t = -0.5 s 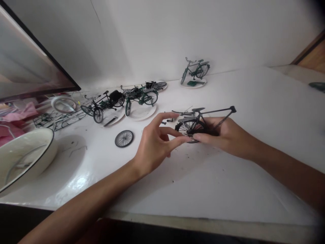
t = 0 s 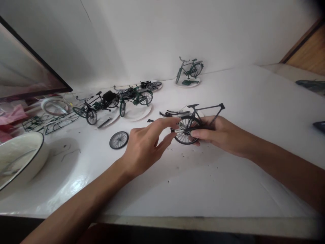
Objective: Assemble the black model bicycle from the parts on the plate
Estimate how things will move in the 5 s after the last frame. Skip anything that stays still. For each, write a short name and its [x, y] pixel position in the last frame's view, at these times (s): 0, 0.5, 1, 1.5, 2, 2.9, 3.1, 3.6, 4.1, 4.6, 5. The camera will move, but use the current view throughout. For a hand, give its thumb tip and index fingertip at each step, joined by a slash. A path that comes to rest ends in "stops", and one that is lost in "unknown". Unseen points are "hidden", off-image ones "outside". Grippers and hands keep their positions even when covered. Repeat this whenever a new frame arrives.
black model bicycle frame with rear wheel: [195, 124] [194, 127] [193, 129] [192, 130] [207, 110] [209, 108] [208, 107] [196, 122] [198, 124] stops
left hand: [172, 134]/[176, 124] [175, 139]/[186, 127] [176, 139]/[184, 130] [174, 136]/[179, 130] [160, 124]/[162, 123] [193, 133]/[189, 136] [192, 133]/[200, 133] [185, 124]/[188, 115] [191, 129]/[200, 128] [192, 129]/[198, 128] [189, 129]/[197, 128]
right hand: [188, 132]/[187, 135] [187, 134]/[186, 136] [189, 135]/[190, 141] [190, 136]/[191, 142] [204, 113]/[205, 118] [204, 110]/[206, 115] [203, 110]/[203, 114] [190, 125]/[191, 132] [188, 129]/[190, 134] stops

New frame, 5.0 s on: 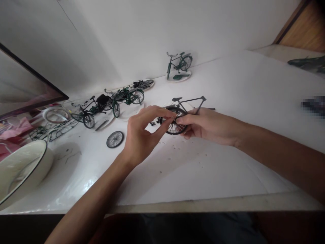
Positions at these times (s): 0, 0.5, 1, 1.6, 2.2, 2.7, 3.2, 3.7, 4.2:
black model bicycle frame with rear wheel: [181, 115] [183, 109] [185, 106] [184, 106] [188, 106] [189, 108] [184, 116] [176, 109] [185, 110]
left hand: [172, 121]/[177, 118] [171, 121]/[172, 122] [170, 121]/[174, 121] [172, 121]/[176, 116] [171, 119]/[176, 117] [175, 131]/[161, 99] [176, 140]/[172, 112] [172, 130]/[165, 107] [177, 129]/[172, 107]
right hand: [175, 121]/[175, 125] [174, 118]/[176, 120] [177, 116]/[179, 117] [177, 115]/[181, 115] [182, 111]/[183, 109] [180, 116]/[183, 113] [176, 123]/[177, 118] [173, 117]/[172, 114] [172, 121]/[175, 130]

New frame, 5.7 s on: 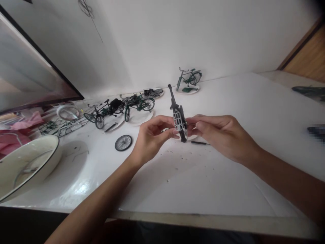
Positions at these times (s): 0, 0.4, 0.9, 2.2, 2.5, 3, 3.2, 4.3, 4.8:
black model bicycle frame with rear wheel: [178, 118] [182, 126] [181, 126] [188, 119] [180, 122] [184, 120] [186, 118] [176, 116] [170, 117]
left hand: [181, 130]/[179, 125] [185, 137]/[183, 132] [180, 134]/[181, 132] [188, 135]/[187, 126] [186, 133]/[180, 127] [181, 129]/[175, 117] [185, 132]/[176, 126] [175, 127]/[169, 131] [172, 120]/[162, 132]
right hand: [195, 124]/[186, 119] [197, 126]/[197, 127] [194, 128]/[194, 133] [191, 123]/[187, 129] [198, 114]/[182, 127] [189, 125]/[183, 129] [189, 125]/[185, 128] [185, 129]/[177, 129] [186, 127]/[183, 129]

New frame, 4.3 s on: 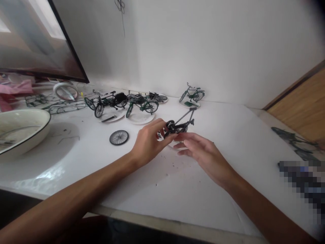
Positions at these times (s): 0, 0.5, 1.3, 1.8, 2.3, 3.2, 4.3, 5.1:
black model bicycle frame with rear wheel: [179, 125] [173, 124] [182, 131] [178, 126] [176, 124] [191, 131] [176, 123] [182, 131]
small black-handled screwdriver: [192, 155] [192, 155] [192, 155] [192, 155] [192, 155] [192, 155] [192, 155] [198, 180]
left hand: [175, 134]/[168, 136] [174, 128]/[162, 136] [178, 138]/[177, 132] [176, 133]/[174, 132] [178, 131]/[172, 123] [173, 139]/[181, 125] [171, 130]/[170, 126] [178, 137]/[174, 134]
right hand: [185, 138]/[177, 136] [186, 137]/[182, 138] [183, 141]/[176, 137] [184, 140]/[184, 141] [190, 136]/[195, 136] [188, 141]/[189, 136] [209, 172]/[189, 161] [211, 185]/[202, 185]

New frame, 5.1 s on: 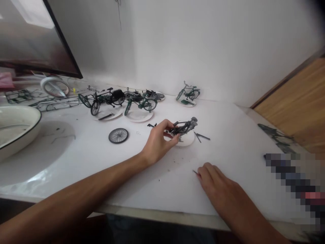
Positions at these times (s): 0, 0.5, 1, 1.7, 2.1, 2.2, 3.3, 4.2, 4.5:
black model bicycle frame with rear wheel: [183, 128] [180, 122] [176, 118] [180, 125] [183, 126] [184, 127] [179, 125] stops
small black-handled screwdriver: [198, 174] [192, 159] [186, 129] [189, 132] [190, 133] [190, 134] [182, 132] [189, 138] [191, 136]
left hand: [179, 134]/[175, 131] [177, 130]/[173, 125] [174, 126]/[169, 124] [176, 133]/[175, 130] [175, 134]/[179, 130] [176, 134]/[179, 130] [178, 132]/[171, 129] [176, 133]/[177, 132] [176, 133]/[174, 130]
right hand: [210, 178]/[201, 178] [202, 161]/[201, 165] [186, 133]/[179, 127] [187, 135]/[181, 135] [189, 136]/[198, 151] [189, 136]/[200, 151] [182, 130]/[184, 140] [184, 137]/[183, 144] [183, 134]/[181, 142]

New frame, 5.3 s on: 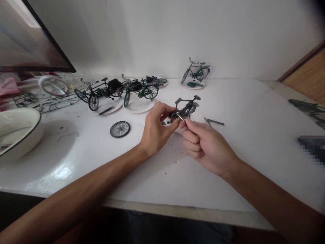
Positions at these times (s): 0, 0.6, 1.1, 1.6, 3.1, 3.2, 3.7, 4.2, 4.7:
small black-handled screwdriver: [184, 122] [184, 120] [189, 120] [195, 124] [185, 122] [186, 123] [190, 117] [191, 117] [189, 118]
left hand: [182, 118]/[176, 115] [181, 118]/[176, 116] [180, 117]/[176, 115] [181, 120]/[182, 114] [183, 123]/[181, 121] [184, 124]/[181, 124] [185, 121]/[186, 113] [186, 119]/[186, 109] [182, 117]/[184, 105]
right hand: [186, 117]/[184, 128] [187, 117]/[186, 131] [191, 119]/[188, 133] [191, 121]/[189, 135] [188, 120]/[188, 135] [189, 120]/[190, 136] [192, 114]/[195, 131] [191, 118]/[198, 136] [191, 122]/[195, 137]

